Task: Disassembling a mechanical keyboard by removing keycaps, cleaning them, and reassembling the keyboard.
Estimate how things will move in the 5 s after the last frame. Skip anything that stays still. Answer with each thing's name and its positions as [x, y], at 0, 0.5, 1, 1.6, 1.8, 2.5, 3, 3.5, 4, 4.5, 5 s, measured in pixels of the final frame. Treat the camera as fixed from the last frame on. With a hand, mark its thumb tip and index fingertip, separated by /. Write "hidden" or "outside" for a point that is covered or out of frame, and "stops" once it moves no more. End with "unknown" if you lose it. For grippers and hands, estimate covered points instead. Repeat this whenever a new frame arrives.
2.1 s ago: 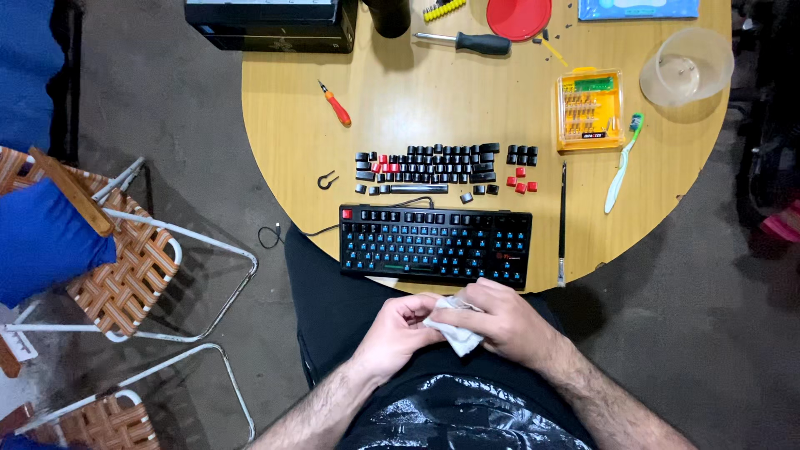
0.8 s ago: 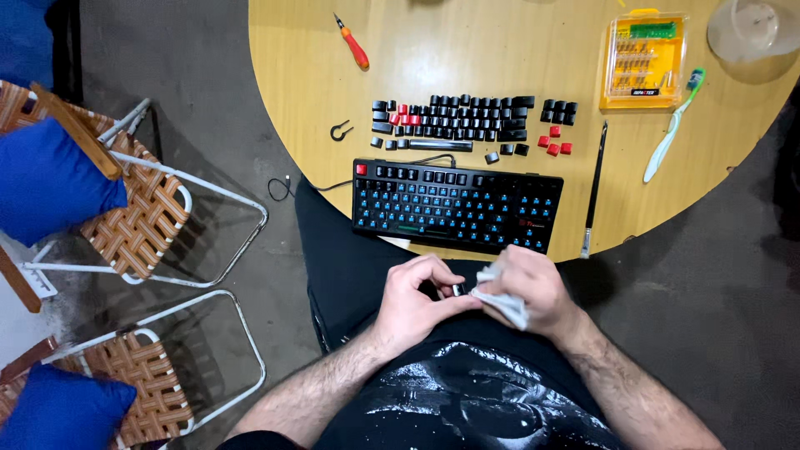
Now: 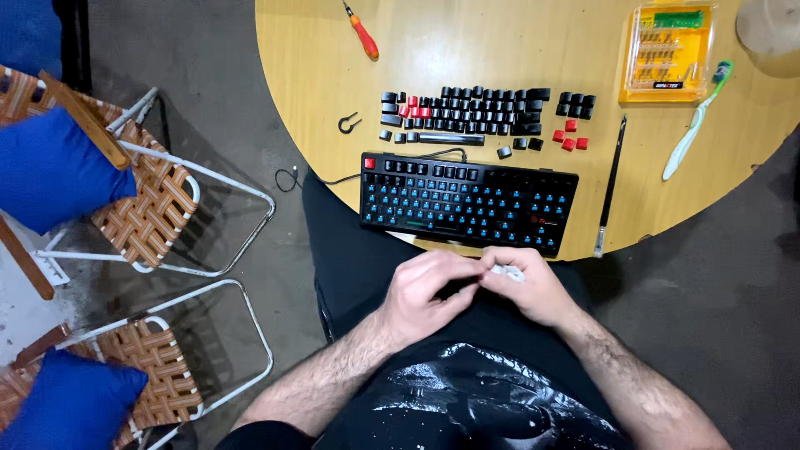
white cleaning wipe: [506, 273] [504, 268] [501, 260] [501, 259] [502, 258] [500, 257] [508, 246] [507, 244] [503, 241] [520, 244] [479, 299]
black keycap: [476, 278] [470, 270] [441, 223] [412, 178] [414, 178] hidden hidden hidden hidden [410, 181] [410, 181]
black keycap: [446, 91] [446, 91] [446, 91] [446, 91] [446, 91] [446, 91] [446, 82] [446, 72] [445, 62] [478, 275] [477, 275]
left hand: [478, 276]/[488, 269] [471, 272]/[478, 264] [415, 203]/[417, 205] [410, 185]/[413, 187] [409, 186]/[413, 185] [422, 193]/[423, 181] [446, 88]/[444, 83] [441, 80]/[436, 76] [454, 75]/[444, 61] [475, 279]/[480, 258] [488, 304]/[470, 262]
right hand: [479, 273]/[481, 283] [476, 269]/[482, 283] [476, 262]/[473, 268] [477, 259]/[474, 265] [478, 257]/[474, 264] [474, 258]/[471, 260] [482, 250]/[481, 251] [479, 241]/[481, 249] [487, 252]/[489, 218] [514, 245]/[505, 228] [483, 310]/[458, 279]

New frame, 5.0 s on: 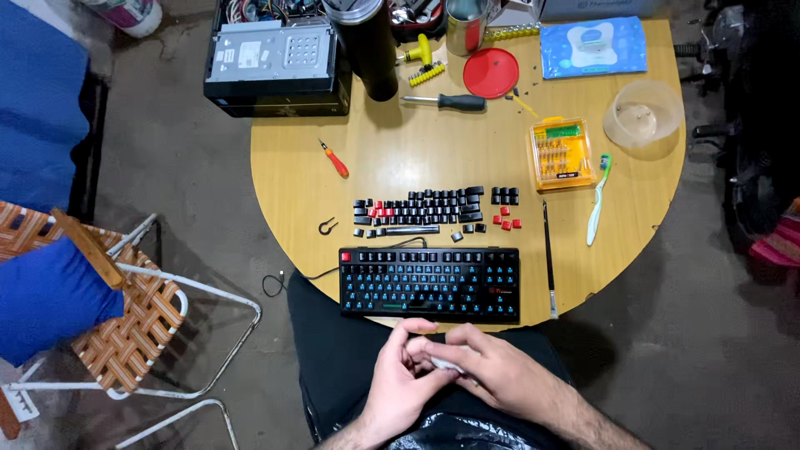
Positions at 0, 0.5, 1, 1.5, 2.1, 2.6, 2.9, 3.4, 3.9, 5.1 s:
white cleaning wipe: [446, 365] [459, 372] [480, 350] [446, 334] [448, 362] [458, 370] [474, 360] [470, 365] [470, 339] [483, 333]
left hand: [457, 371]/[436, 333] [460, 374]/[437, 339] [441, 352]/[431, 344] [451, 362]/[439, 329] [454, 376]/[437, 332] [453, 372]/[432, 340] [447, 358]/[446, 345] [446, 354]/[449, 348] [435, 341]/[438, 322] [446, 343]/[427, 327]
right hand: [452, 376]/[424, 347] [455, 374]/[447, 358] [464, 359]/[458, 333] [452, 378]/[419, 346] [451, 370]/[430, 351] [455, 363]/[439, 355] [450, 371]/[452, 348] [453, 369]/[451, 354] [467, 341]/[468, 311] [457, 329]/[450, 333]

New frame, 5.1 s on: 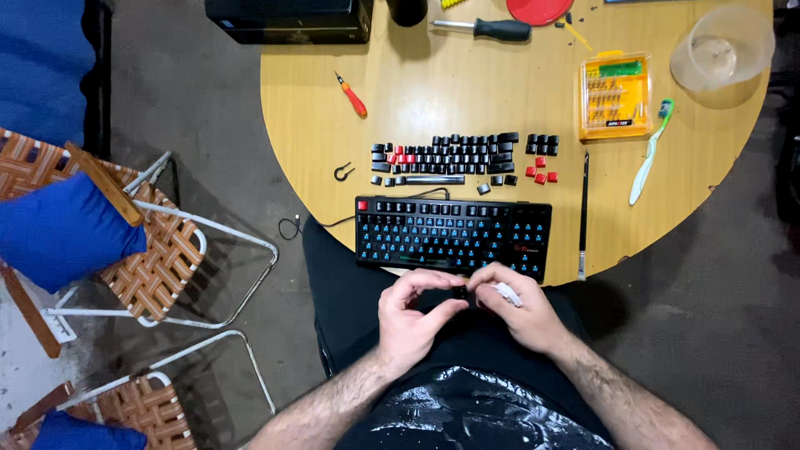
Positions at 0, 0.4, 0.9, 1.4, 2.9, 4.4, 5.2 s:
white cleaning wipe: [506, 294] [497, 293] [486, 292] [485, 294] [486, 287] [477, 297] [488, 312]
black keycap: [459, 292] [466, 287] [434, 248] [409, 218] hidden [409, 219] [409, 219]
black keycap: [439, 140] [439, 140] [439, 140] [439, 140] hidden [454, 296] [461, 298]
left hand: [468, 303]/[448, 286] [468, 289]/[470, 288] [427, 234]/[425, 235] [407, 224]/[410, 225] [430, 153]/[429, 150] [467, 305]/[460, 283] [470, 308]/[446, 289]
right hand: [478, 288]/[470, 291] [472, 287]/[464, 297] [467, 296]/[460, 289] [467, 298]/[458, 294] [469, 293]/[463, 287] [480, 296]/[474, 282] [475, 302]/[492, 309]

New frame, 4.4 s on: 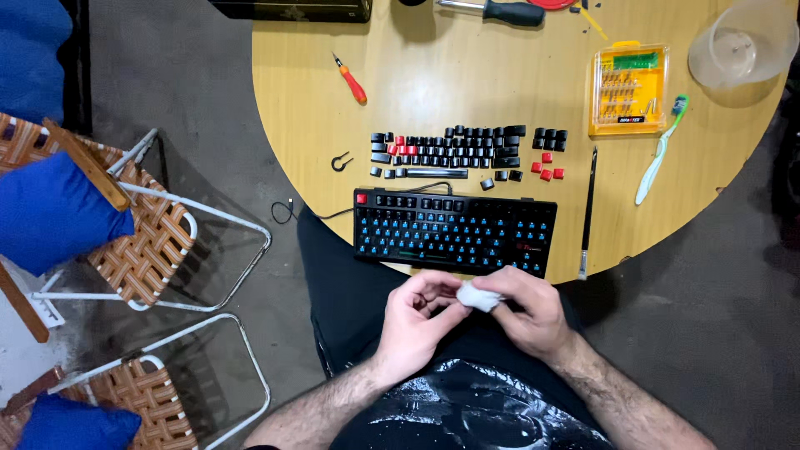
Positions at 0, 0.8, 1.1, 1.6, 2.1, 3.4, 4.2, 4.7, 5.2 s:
white cleaning wipe: [479, 297] [490, 315] [510, 283] [476, 312] [515, 281] [489, 301] [521, 285] [486, 322] [513, 303]
left hand: [469, 307]/[462, 284] [471, 309]/[447, 289] [463, 304]/[458, 289] [473, 314]/[452, 280] [465, 304]/[457, 291] [467, 302]/[454, 268] [461, 296]/[465, 271] [473, 315]/[472, 298] [469, 306]/[459, 291]
right hand: [481, 297]/[476, 282] [478, 305]/[494, 312] [504, 282]/[506, 283] [472, 315]/[463, 304] [496, 285]/[512, 287] [475, 298]/[470, 277] [491, 279]/[494, 286] [476, 310]/[458, 304] [495, 299]/[501, 310]

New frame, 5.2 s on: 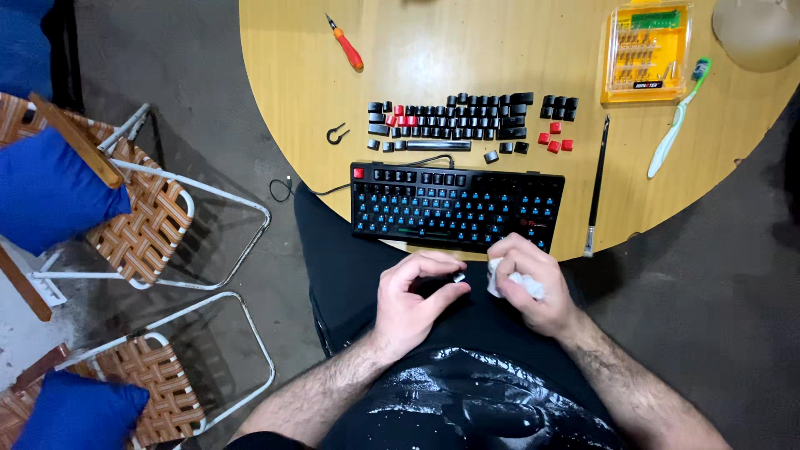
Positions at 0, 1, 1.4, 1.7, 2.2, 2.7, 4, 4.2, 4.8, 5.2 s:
white cleaning wipe: [515, 281] [489, 265] [485, 258] [482, 262] [483, 262] [484, 261] [499, 233] [496, 243] [464, 282] [490, 291]
black keycap: [459, 276] [460, 256] [433, 217] [417, 193] stops
black keycap: [451, 100] [451, 100] [451, 100] [451, 100] [451, 100] [451, 100] [463, 217] [465, 238] [462, 262] [459, 279]
left hand: [469, 285]/[459, 269] [461, 264]/[460, 259] [443, 236]/[442, 234] [419, 204]/[417, 203] [419, 201]/[417, 197] [418, 200]/[419, 197] [464, 153]/[462, 141] [461, 248]/[465, 226] [468, 294]/[442, 267] [470, 291]/[445, 271]
right hand: [497, 278]/[503, 288] [466, 264]/[464, 270] [462, 257]/[455, 252] [462, 264]/[453, 261] [462, 264]/[455, 262] [462, 263]/[457, 261] [489, 239]/[502, 216] [495, 241]/[494, 231] [465, 295]/[458, 272] [475, 292]/[493, 291]

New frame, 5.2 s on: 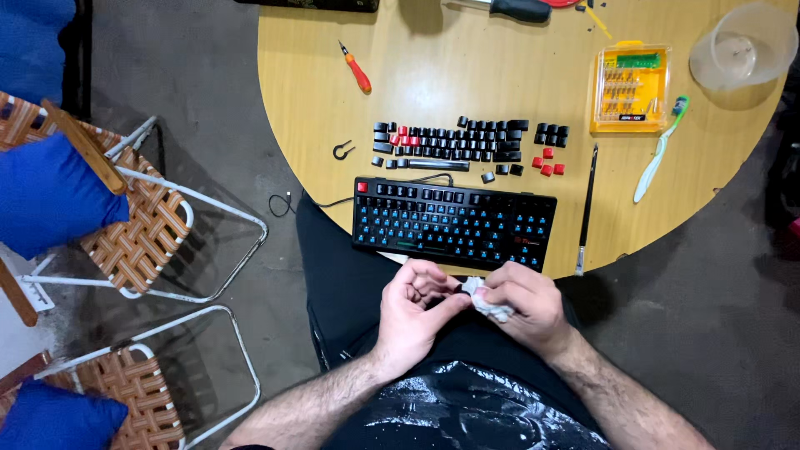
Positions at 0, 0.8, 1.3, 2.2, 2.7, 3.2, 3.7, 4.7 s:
white cleaning wipe: [488, 300] [464, 293] [520, 263] [503, 294] [502, 272] [468, 293] [495, 299] [495, 289]
left hand: [468, 300]/[444, 281] [471, 309]/[454, 263] [467, 296]/[465, 270] [467, 293]/[457, 276] [470, 300]/[468, 273] [464, 305]/[464, 287] [464, 296]/[462, 277] [463, 277]/[468, 269]
right hand: [473, 300]/[490, 300] [477, 305]/[463, 292] [526, 255]/[511, 248] [473, 302]/[479, 285] [499, 265]/[500, 252] [478, 293]/[457, 288] [468, 307]/[486, 299] [470, 277]/[466, 287]

